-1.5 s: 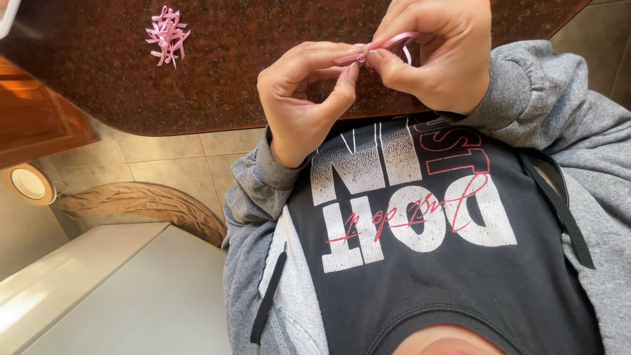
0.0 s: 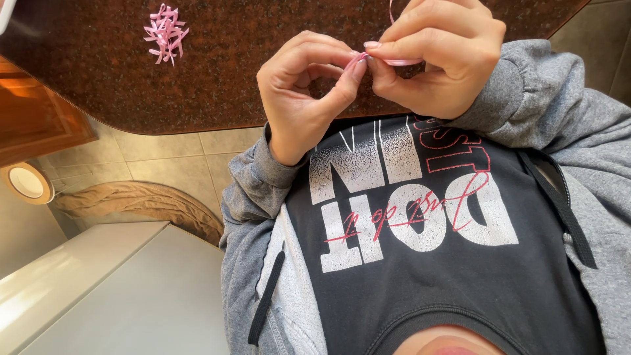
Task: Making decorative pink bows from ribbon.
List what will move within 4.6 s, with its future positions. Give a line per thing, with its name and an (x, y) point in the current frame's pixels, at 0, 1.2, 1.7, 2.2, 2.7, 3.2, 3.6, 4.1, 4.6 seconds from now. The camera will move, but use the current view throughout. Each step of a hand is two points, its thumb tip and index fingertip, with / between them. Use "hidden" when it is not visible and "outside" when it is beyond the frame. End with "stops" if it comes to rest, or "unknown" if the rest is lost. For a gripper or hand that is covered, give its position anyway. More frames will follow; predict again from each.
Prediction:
thin pink satin ribbon: (380, 59) (362, 68) (365, 79) (395, 93) (384, 87) (376, 105) (394, 46) (418, 48) (410, 47)
left hand: (363, 64)/(359, 65) (319, 58)/(325, 55) (341, 71)/(344, 76) (361, 84)/(361, 91) (352, 75)/(352, 85) (348, 86)/(350, 92) (357, 11)/(378, 15) (398, 86)/(395, 84) (392, 64)/(394, 57)
right hand: (366, 49)/(371, 53) (406, 45)/outside (374, 87)/(376, 88) (414, 103)/(414, 103) (400, 93)/(402, 96) (389, 109)/(392, 109) (402, 57)/(410, 59) (425, 46)/(447, 44) (422, 45)/(420, 53)

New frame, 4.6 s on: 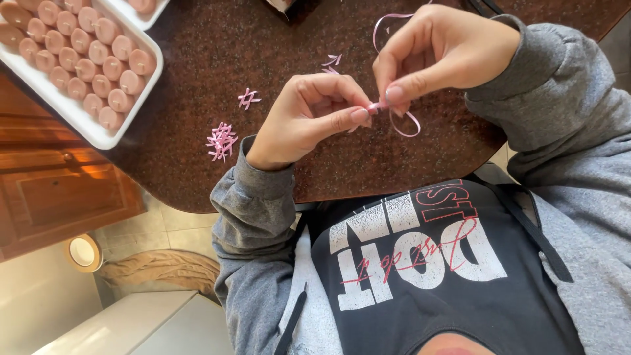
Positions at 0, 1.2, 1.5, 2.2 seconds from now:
thin pink satin ribbon: (383, 106) (369, 98) (372, 84) (358, 81)
left hand: (368, 117)/(371, 114) (340, 96)/(343, 94) (343, 101)/(345, 101) (346, 83)/(348, 83)
right hand: (391, 104)/(395, 112) (377, 103)/(363, 101) (389, 89)/(382, 84) (356, 82)/(352, 68)

